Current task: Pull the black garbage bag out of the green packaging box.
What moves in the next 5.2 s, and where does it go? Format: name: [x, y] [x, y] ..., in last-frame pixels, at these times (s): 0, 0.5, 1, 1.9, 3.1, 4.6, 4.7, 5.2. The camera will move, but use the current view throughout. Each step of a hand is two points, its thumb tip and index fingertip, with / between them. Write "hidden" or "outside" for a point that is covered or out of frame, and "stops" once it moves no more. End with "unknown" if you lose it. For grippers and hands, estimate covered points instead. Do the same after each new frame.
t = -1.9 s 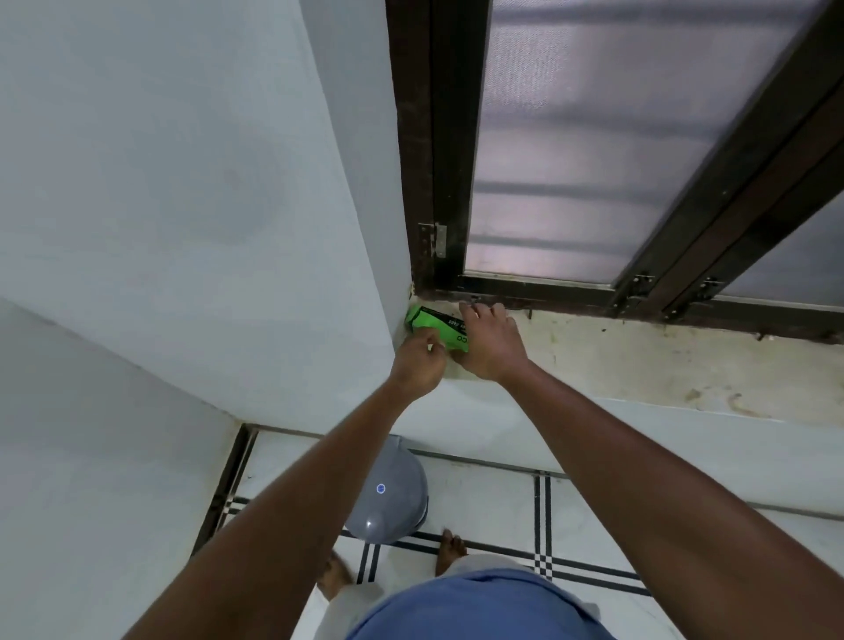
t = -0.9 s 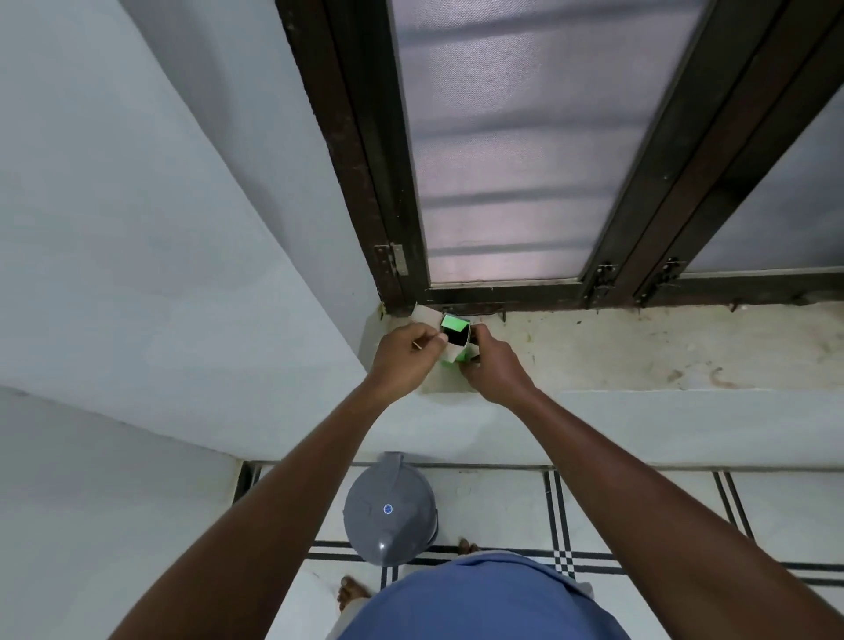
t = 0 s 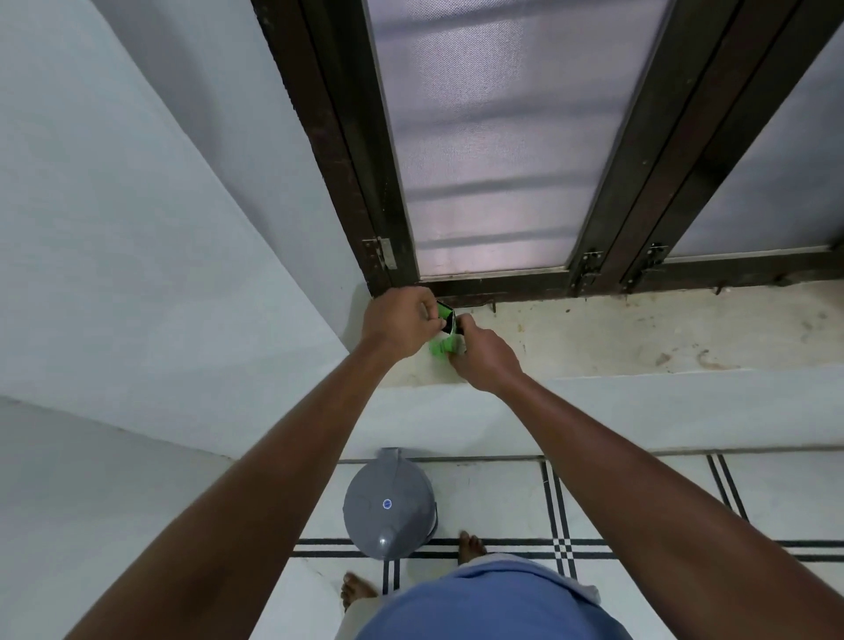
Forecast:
roll of black garbage bags: [448, 322] [438, 314] [426, 305] [429, 334] [361, 333] [396, 335] [393, 337] [392, 342]
black garbage bag: hidden hidden hidden [453, 320] [435, 337] [470, 371] [459, 362] [456, 358]
left hand: [441, 322]/[430, 321] [454, 328]/[422, 316] [407, 295]/[411, 310] [423, 287]/[454, 323] [358, 340]/[366, 342] [412, 327]/[420, 309] [403, 329]/[415, 317] [404, 330]/[417, 320]
right hand: [455, 354]/[461, 331] [452, 352]/[457, 327] [464, 348]/[469, 313] [453, 298]/[440, 318] [414, 332]/[469, 342] [409, 316]/[417, 310] [423, 321]/[435, 325] [428, 327]/[432, 338]

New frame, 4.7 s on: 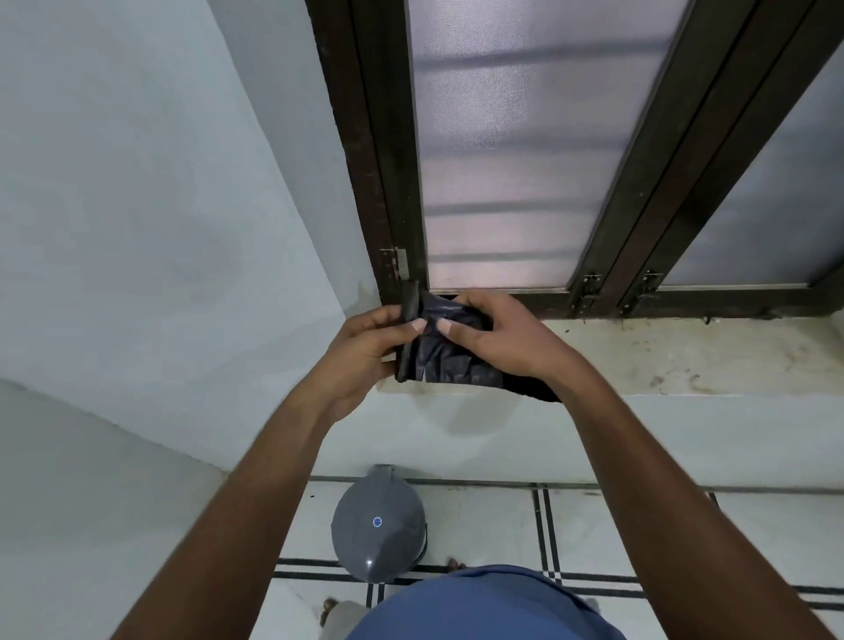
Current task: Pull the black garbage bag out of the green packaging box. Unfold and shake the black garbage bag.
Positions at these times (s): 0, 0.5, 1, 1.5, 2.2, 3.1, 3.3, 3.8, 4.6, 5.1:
roll of black garbage bags: [407, 333] [407, 337] [413, 338] [403, 343] [402, 371] [405, 297] [394, 294] [396, 325] [409, 311] [468, 293]
black garbage bag: [468, 359] [466, 354] [443, 344] [435, 354] [601, 414] [567, 498] [554, 465] [504, 486] [555, 398] [520, 340]
left hand: [418, 325]/[428, 316] [419, 326]/[430, 319] [421, 322]/[431, 316] [416, 326]/[423, 321] [410, 354]/[418, 349] [412, 283]/[420, 276] [402, 279]/[411, 280] [406, 310]/[414, 312] [415, 324]/[403, 318] [470, 296]/[458, 299]
right hand: [437, 318]/[447, 324] [442, 324]/[444, 336] [436, 316]/[433, 341] [433, 325]/[440, 352] [445, 342]/[453, 357] [467, 274]/[464, 315] [435, 306]/[472, 341] [444, 316]/[449, 340] [522, 286]/[525, 294] [535, 302]/[529, 299]

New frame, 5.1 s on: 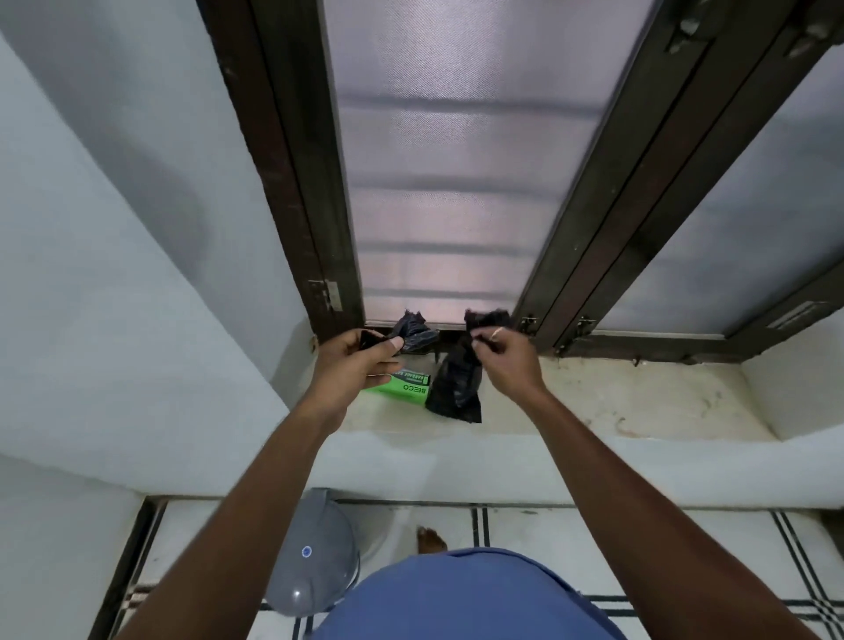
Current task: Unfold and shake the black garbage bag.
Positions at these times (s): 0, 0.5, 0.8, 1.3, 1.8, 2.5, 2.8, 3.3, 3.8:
green packaging box: [402, 385] [402, 385] [402, 385] [402, 385] [382, 377] [399, 365] [399, 364] [394, 361] [397, 356]
roll of black garbage bags: [400, 338] [405, 365] [399, 370] [379, 383] [350, 354] [364, 365] [376, 349] hidden hidden
black garbage bag: [459, 377] [478, 392] [491, 384] [463, 415] [505, 390] stops
left hand: [401, 342]/[389, 343] [405, 367]/[396, 372] [400, 371]/[393, 379] [378, 384]/[369, 386] [341, 356]/[346, 361] [352, 375]/[357, 365] [378, 352]/[374, 322] [360, 352]/[343, 339] [390, 344]/[367, 339]
right hand: [473, 344]/[468, 340] [479, 367]/[480, 388] [474, 365]/[473, 363] [457, 372]/[458, 386] [386, 396]/[390, 356] [400, 381]/[399, 348] stops

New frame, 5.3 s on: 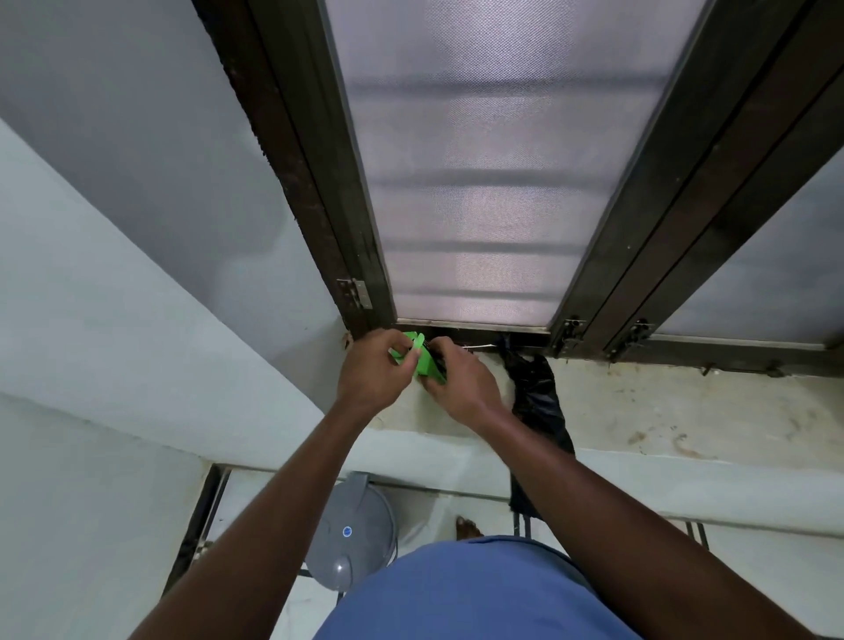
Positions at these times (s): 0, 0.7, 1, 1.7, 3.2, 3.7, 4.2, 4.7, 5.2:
green packaging box: [423, 358] [425, 357] [428, 359] [391, 365] stops
black garbage bag: [541, 414] [541, 414] [541, 414] [541, 414] [406, 466] [317, 550] outside outside outside
left hand: [416, 351]/[411, 350] [413, 353]/[417, 353] [422, 353]/[420, 354] [471, 395]/[468, 396] [364, 411]/[366, 436] [262, 510]/[282, 504] [300, 635]/[308, 590] outside outside
right hand: [421, 375]/[429, 346] [421, 374]/[431, 344] [422, 374]/[429, 346] [484, 395]/[483, 396] [464, 450]/[475, 468] [434, 548]/[419, 546] outside outside outside

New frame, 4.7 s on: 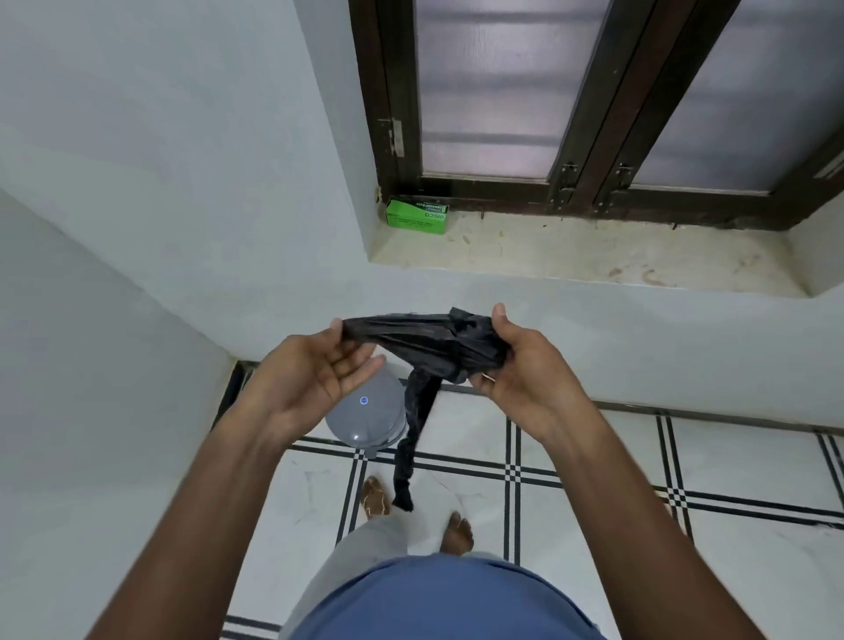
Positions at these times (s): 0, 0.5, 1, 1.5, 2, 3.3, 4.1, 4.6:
black garbage bag: [430, 351] [373, 361] [329, 375] [296, 381] [277, 444] [302, 386] [242, 365] [296, 366]
left hand: [345, 330]/[356, 331] [352, 301]/[363, 300] [276, 354]/[261, 333] [227, 323]/[263, 337] [264, 355]/[264, 341] [218, 317]/[225, 328] [176, 270]/[215, 286] [160, 317]/[188, 316]
right hand: [490, 309]/[469, 329] [476, 317]/[501, 288] [377, 264]/[365, 300] [376, 322]/[411, 362] [249, 369]/[280, 375] [405, 351]/[435, 373] [283, 345]/[299, 365] [414, 353]/[430, 390]

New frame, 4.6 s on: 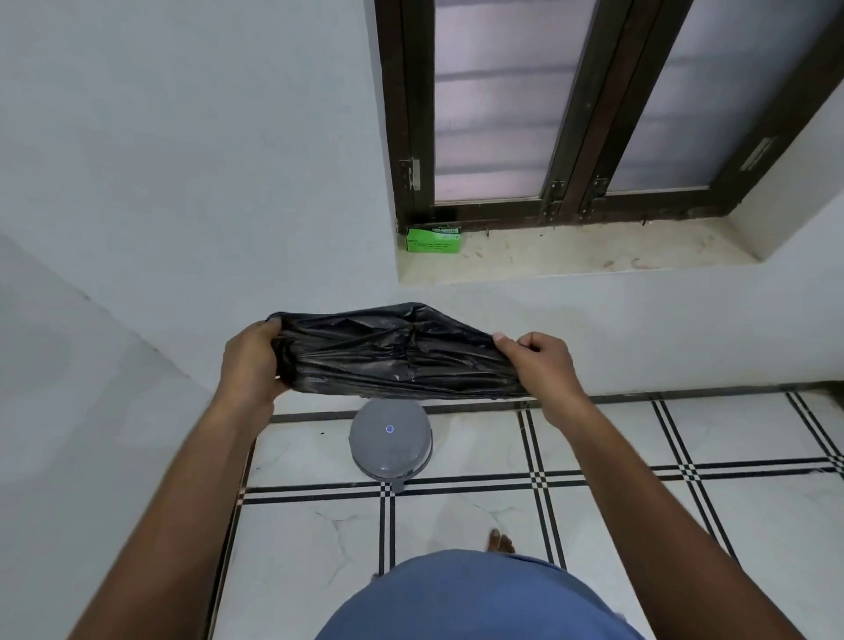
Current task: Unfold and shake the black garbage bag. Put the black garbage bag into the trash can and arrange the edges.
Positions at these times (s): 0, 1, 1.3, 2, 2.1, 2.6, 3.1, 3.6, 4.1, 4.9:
black garbage bag: [402, 354] [408, 334] [390, 185] [386, 351] [373, 303] [366, 419] [392, 417] [407, 446] [408, 473] [379, 424]
left hand: [281, 326]/[301, 325] [294, 298]/[287, 308] [312, 256]/[314, 244] [278, 338]/[281, 354] [247, 267]/[250, 288] [274, 388]/[281, 394] [320, 374]/[320, 380] [347, 415]/[348, 423] [354, 447]/[359, 452] [349, 423]/[351, 428]
right hand: [497, 329]/[519, 356] [475, 285]/[486, 294] [463, 222]/[468, 187] [456, 311]/[471, 317] [469, 235]/[472, 233] [438, 394]/[454, 405] [456, 379]/[469, 400] [462, 391]/[471, 412] [429, 436]/[444, 433] [398, 419]/[405, 421]

